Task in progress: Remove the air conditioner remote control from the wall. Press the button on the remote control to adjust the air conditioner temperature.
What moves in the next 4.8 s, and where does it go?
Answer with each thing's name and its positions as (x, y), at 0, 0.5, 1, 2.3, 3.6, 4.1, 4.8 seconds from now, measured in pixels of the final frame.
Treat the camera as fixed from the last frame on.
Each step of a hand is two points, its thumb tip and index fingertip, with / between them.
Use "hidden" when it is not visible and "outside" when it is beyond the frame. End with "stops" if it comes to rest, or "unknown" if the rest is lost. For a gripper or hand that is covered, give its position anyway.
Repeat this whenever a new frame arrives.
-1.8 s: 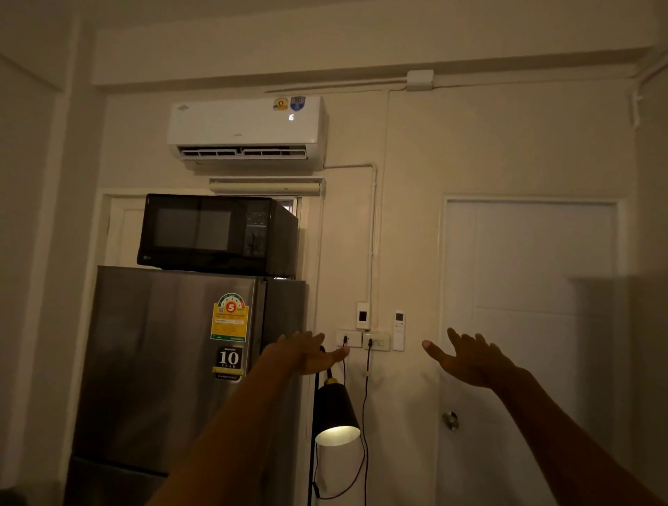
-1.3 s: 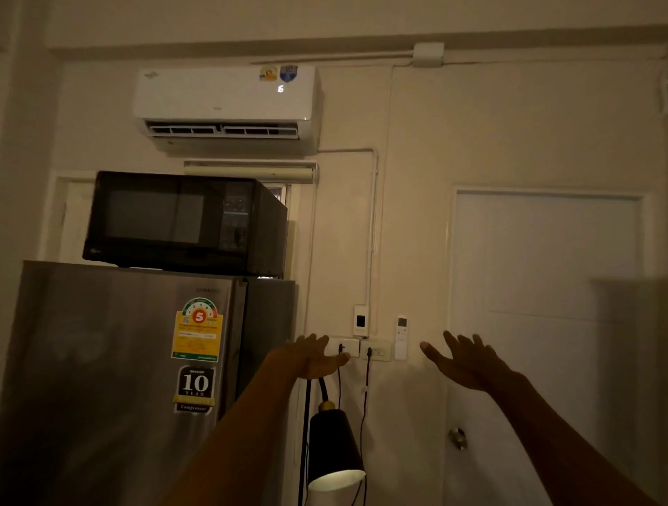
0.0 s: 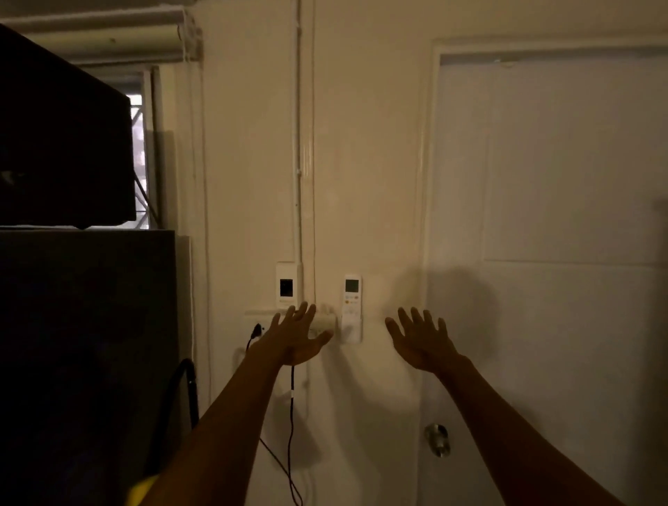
white air conditioner remote control: (352, 308) (352, 308) (351, 305) (350, 305) (324, 264) (309, 272) (200, 286)
left hand: (331, 330)/(315, 301) (337, 300)/(333, 277) (347, 298)/(344, 279) (343, 303)/(342, 278) (318, 259)/(313, 227) (300, 261)/(296, 219) (190, 268)/(175, 191)
right hand: (388, 320)/(401, 307) (375, 293)/(373, 278) (360, 294)/(361, 278) (353, 296)/(360, 278) (328, 256)/(337, 223) (317, 260)/(326, 215) (212, 259)/(230, 182)

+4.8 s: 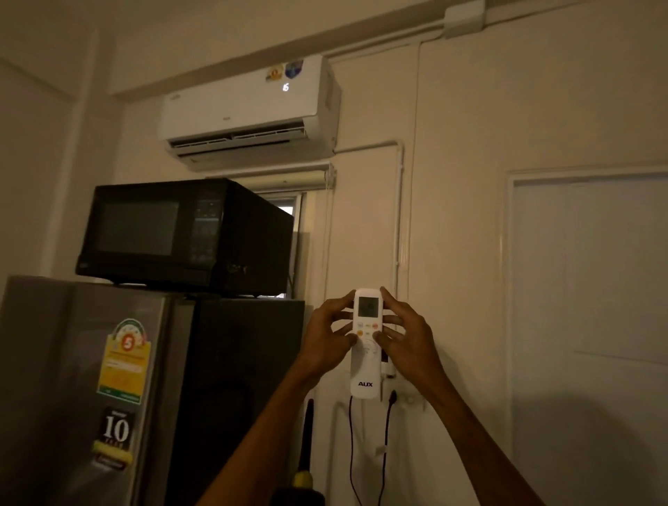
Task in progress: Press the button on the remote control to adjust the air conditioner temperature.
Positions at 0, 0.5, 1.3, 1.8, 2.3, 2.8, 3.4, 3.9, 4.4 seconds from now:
white air conditioner remote control: (366, 343) (268, 338) (114, 347) (95, 350) (90, 352) stops
left hand: (361, 333)/(358, 293) (261, 327)/(261, 286) (104, 328)/(114, 273) (87, 331)/(99, 272) (75, 330)/(91, 269) (69, 329)/(87, 265) (75, 326)/(89, 266) (71, 326)/(85, 265) (76, 323)/(89, 268)
right hand: (372, 330)/(383, 290) (273, 321)/(291, 277) (128, 323)/(159, 268) (104, 326)/(138, 266) (105, 325)/(142, 265) (107, 323)/(144, 264) (110, 325)/(141, 264) stops

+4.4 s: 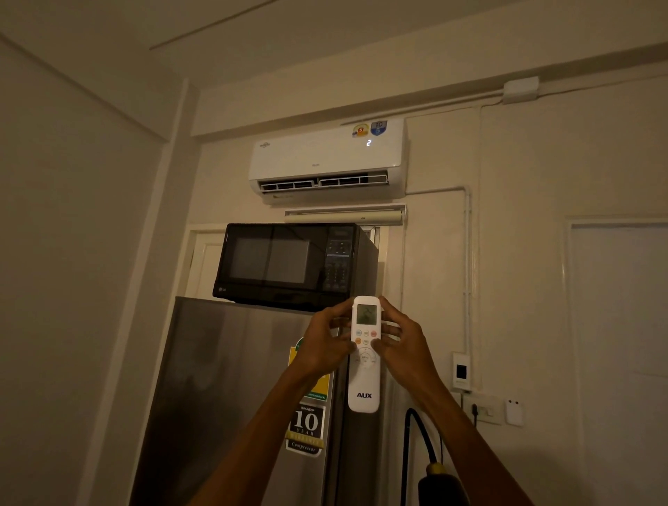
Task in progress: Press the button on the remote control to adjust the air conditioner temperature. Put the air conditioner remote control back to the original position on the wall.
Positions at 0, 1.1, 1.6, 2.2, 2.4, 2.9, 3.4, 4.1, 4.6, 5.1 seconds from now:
white air conditioner remote control: (365, 353) (374, 353) (375, 354) (379, 353) (381, 354) (391, 354) (428, 360) (505, 363) (513, 373) (511, 368)
left hand: (362, 336)/(358, 299) (366, 340)/(364, 299) (370, 340)/(370, 299) (376, 336)/(375, 298) (378, 337)/(377, 301) (390, 338)/(388, 304) (426, 347)/(420, 314) (503, 354)/(494, 325) (510, 366)/(503, 341) (506, 364)/(501, 342)
right hand: (370, 336)/(381, 299) (378, 337)/(389, 299) (380, 339)/(391, 300) (384, 337)/(395, 298) (387, 339)/(397, 300) (397, 338)/(407, 302) (431, 346)/(441, 313) (508, 353)/(513, 325) (516, 362)/(521, 341) (513, 359)/(518, 342)

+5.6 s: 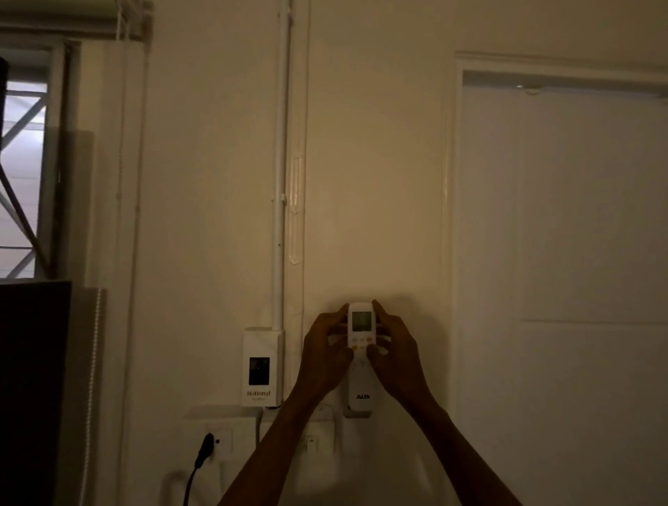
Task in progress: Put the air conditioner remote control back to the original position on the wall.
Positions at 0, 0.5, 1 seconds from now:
white air conditioner remote control: (361, 357) (359, 369) (357, 397)
left hand: (351, 346)/(346, 310) (349, 361)/(346, 322) (349, 389)/(345, 355)
right hand: (369, 340)/(378, 304) (362, 352)/(375, 318) (359, 380)/(371, 348)

